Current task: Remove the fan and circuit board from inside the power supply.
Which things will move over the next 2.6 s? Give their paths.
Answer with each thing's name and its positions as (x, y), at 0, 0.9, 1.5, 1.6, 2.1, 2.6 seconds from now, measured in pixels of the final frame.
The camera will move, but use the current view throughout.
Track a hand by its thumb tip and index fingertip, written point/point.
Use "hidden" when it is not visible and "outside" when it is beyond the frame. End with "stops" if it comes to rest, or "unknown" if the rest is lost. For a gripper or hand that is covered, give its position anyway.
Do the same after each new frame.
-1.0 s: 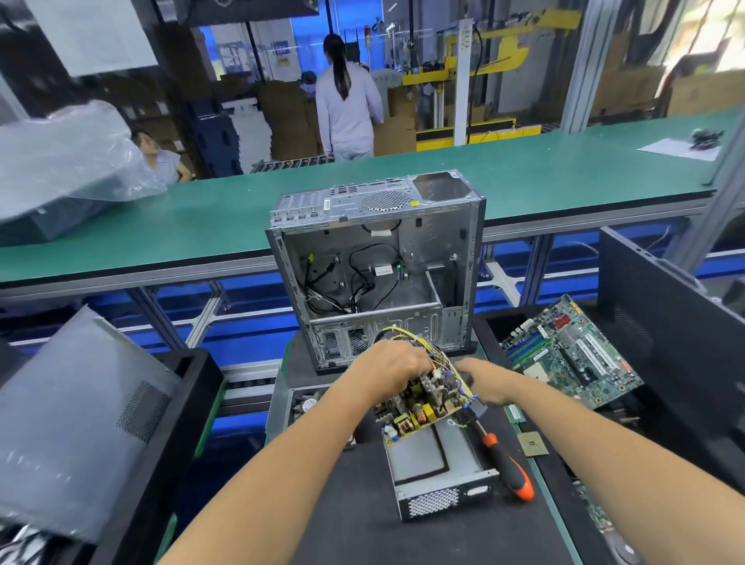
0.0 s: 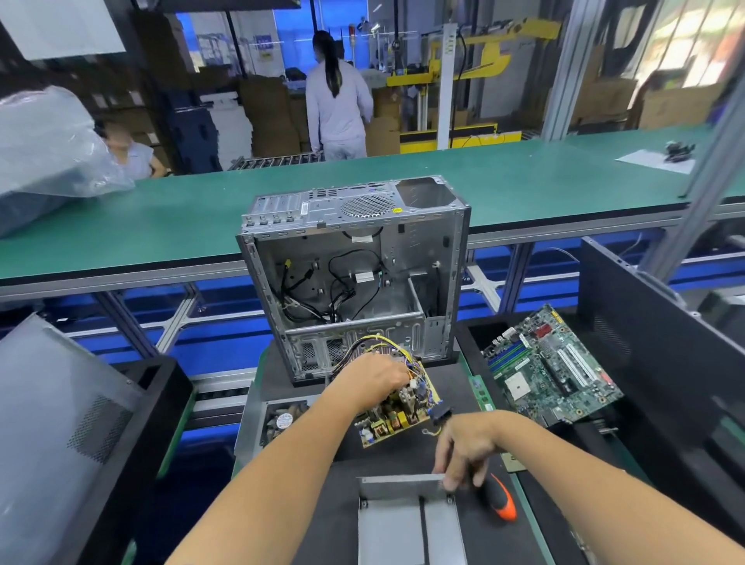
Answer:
power supply circuit board with wires: (393, 405) (404, 443) (404, 444) (404, 445) (409, 437) (396, 437)
grey metal power supply base tray: (409, 527) (413, 532) (413, 535) (412, 535) (417, 542) (406, 536)
left hand: (384, 372)/(394, 382) (408, 408)/(410, 414) (407, 412)/(414, 416) (405, 417)/(418, 417) (390, 432)/(399, 425) (379, 459)/(372, 468)
right hand: (447, 485)/(437, 479) (446, 466)/(454, 477) (447, 469)/(451, 475) (447, 471)/(452, 474) (414, 476)/(426, 468) (423, 462)/(415, 461)

